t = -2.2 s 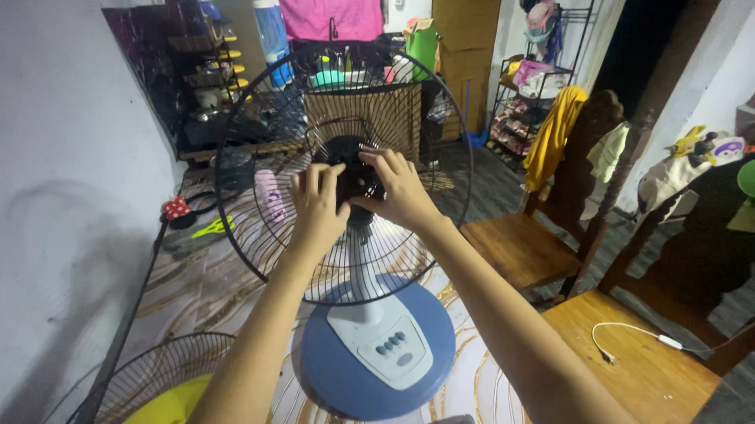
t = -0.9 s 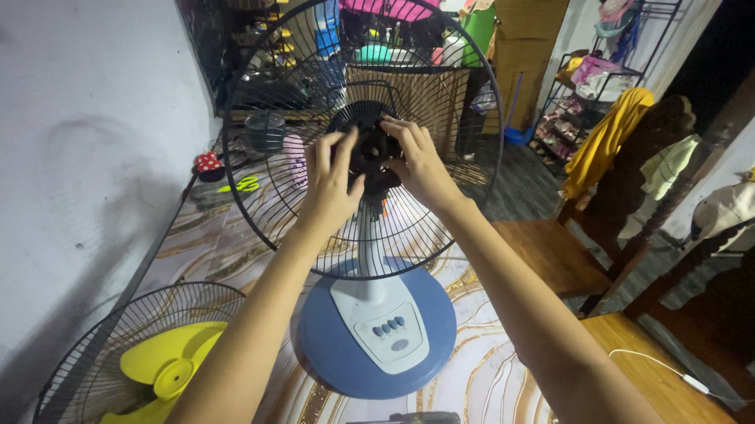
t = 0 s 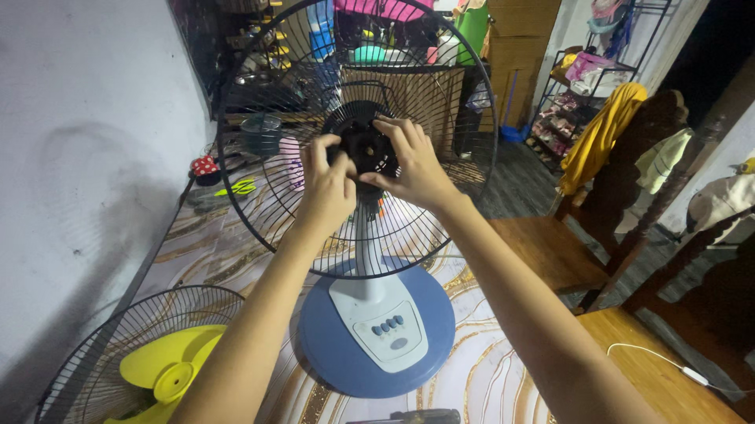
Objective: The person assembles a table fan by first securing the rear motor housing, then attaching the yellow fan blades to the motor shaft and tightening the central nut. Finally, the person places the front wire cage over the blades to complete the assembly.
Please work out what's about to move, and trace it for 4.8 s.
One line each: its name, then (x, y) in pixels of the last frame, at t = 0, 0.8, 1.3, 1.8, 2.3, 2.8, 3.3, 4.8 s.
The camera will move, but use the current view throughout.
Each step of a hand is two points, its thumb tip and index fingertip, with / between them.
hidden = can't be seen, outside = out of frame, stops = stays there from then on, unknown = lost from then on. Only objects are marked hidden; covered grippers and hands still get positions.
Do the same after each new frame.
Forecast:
left hand: (346, 180)/(347, 173) (369, 180)/(350, 131) (362, 173)/(356, 126) (356, 163)/(357, 130) (349, 162)/(360, 132) (349, 161)/(359, 128) (364, 162)/(344, 109) (358, 171)/(350, 124)
right hand: (362, 181)/(377, 120) (377, 173)/(378, 132) (376, 168)/(378, 130) (372, 168)/(377, 123) (367, 168)/(372, 119) (358, 163)/(386, 155) (371, 167)/(380, 122) (380, 177)/(365, 123)

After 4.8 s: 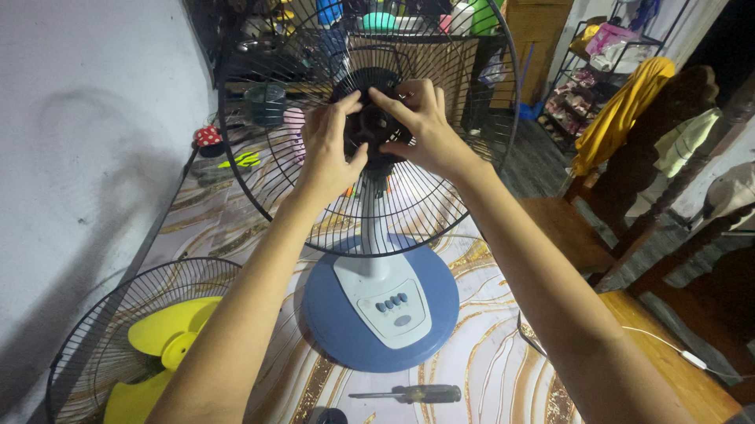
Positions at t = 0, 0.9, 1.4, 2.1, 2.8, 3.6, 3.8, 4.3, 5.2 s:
left hand: (364, 147)/(355, 96) (375, 152)/(357, 97) (367, 153)/(356, 99) (351, 131)/(348, 102) (367, 147)/(357, 100) (367, 149)/(350, 114) (367, 149)/(350, 113) (372, 145)/(347, 115) (374, 145)/(356, 109)
right hand: (386, 154)/(371, 95) (389, 147)/(373, 94) (374, 140)/(400, 120) (386, 149)/(391, 106) (381, 150)/(398, 110) (461, 112)/(501, 84) (505, 103)/(534, 82) (501, 82)/(505, 79) (500, 76)/(502, 75)

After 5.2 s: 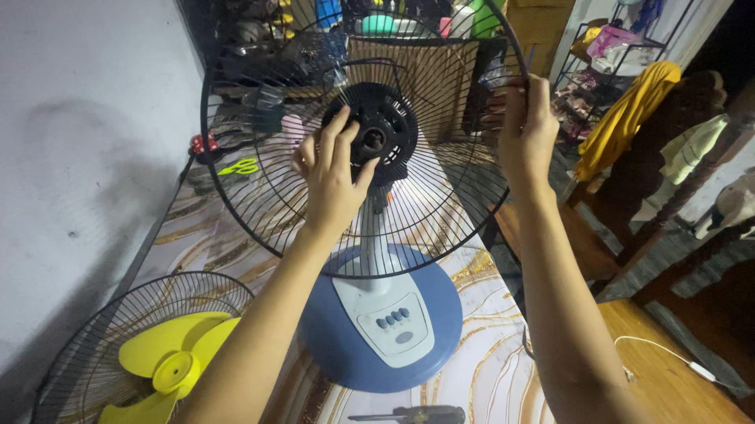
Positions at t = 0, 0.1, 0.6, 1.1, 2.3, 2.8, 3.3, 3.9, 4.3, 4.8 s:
left hand: (375, 163)/(356, 127) (376, 164)/(358, 128) (373, 161)/(355, 127) (377, 162)/(354, 128) (400, 140)/(350, 133) (386, 160)/(348, 134) (384, 156)/(354, 120) (393, 155)/(344, 145) (386, 156)/(355, 114) (388, 154)/(358, 114)
right hand: (512, 89)/(514, 87) (514, 91)/(517, 89) (500, 72)/(502, 74) (495, 73)/(500, 71) (501, 115)/(507, 105) (499, 86)/(505, 75) (493, 76)/(505, 65) (497, 99)/(508, 95) (502, 99)/(507, 96) (496, 75)/(500, 67)

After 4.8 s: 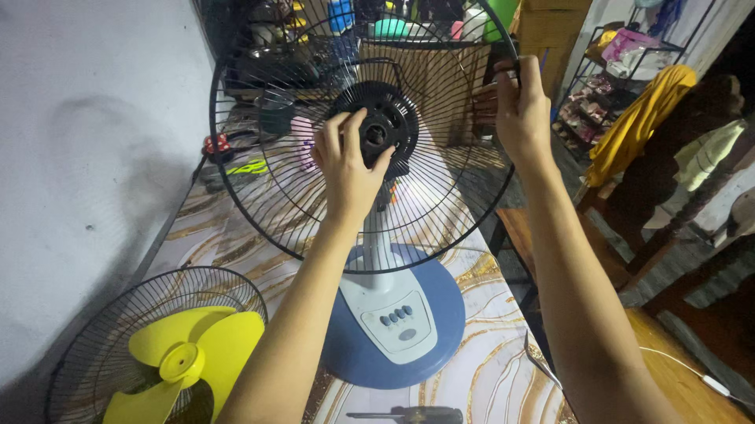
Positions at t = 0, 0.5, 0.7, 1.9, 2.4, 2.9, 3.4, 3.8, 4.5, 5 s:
left hand: (393, 152)/(364, 112) (389, 150)/(347, 117) (389, 153)/(352, 122) (388, 156)/(359, 131) (386, 152)/(359, 132) (383, 155)/(359, 128) (379, 158)/(361, 127) (376, 158)/(368, 114) (360, 147)/(353, 102) (360, 147)/(360, 126)
right hand: (500, 76)/(504, 68) (501, 82)/(508, 74) (502, 102)/(512, 98) (505, 70)/(510, 67) (498, 68)/(508, 59) (498, 76)/(514, 52) (388, 160)/(391, 119) (383, 157)/(403, 138) (374, 163)/(403, 117) (377, 164)/(374, 108)

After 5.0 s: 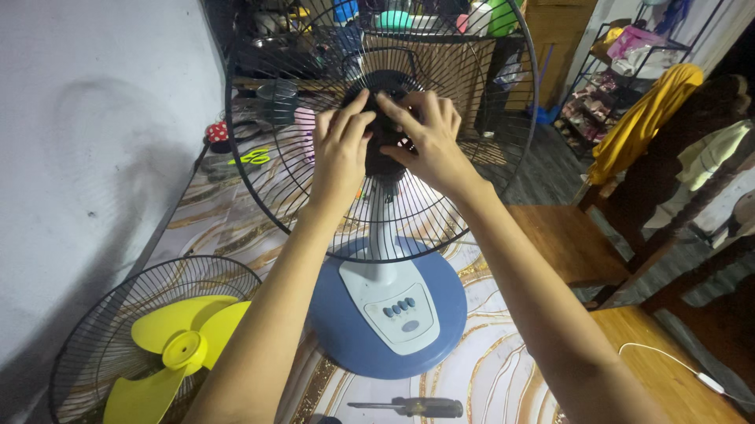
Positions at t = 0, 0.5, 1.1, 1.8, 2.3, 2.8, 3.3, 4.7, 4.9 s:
left hand: (370, 137)/(371, 115) (371, 135)/(372, 104) (362, 133)/(379, 111) (370, 111)/(390, 87) (390, 152)/(365, 104) (387, 152)/(379, 120) (367, 131)/(385, 109) (390, 155)/(379, 118) (387, 155)/(380, 118)
right hand: (386, 154)/(386, 97) (373, 142)/(399, 108) (400, 155)/(394, 99) (368, 149)/(409, 126) (408, 134)/(372, 96) (415, 133)/(376, 109) (410, 154)/(396, 106) (396, 154)/(376, 102) (395, 155)/(377, 102)

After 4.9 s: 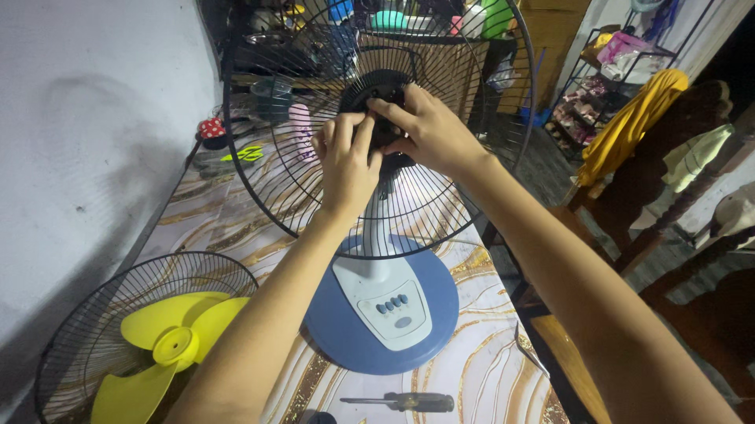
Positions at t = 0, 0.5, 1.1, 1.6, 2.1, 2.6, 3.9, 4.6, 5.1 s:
left hand: (379, 153)/(372, 116) (375, 137)/(386, 105) (353, 118)/(376, 84) (358, 131)/(365, 108) (356, 127)/(375, 103) (363, 126)/(383, 104) (372, 187)/(370, 147) (246, 339)/(237, 319) (180, 365)/(189, 361)
right hand: (387, 153)/(369, 101) (379, 148)/(393, 94) (378, 151)/(396, 98) (392, 155)/(386, 102) (385, 156)/(391, 106) (377, 156)/(400, 111) (379, 180)/(394, 139) (260, 338)/(246, 304) (255, 371)/(235, 339)

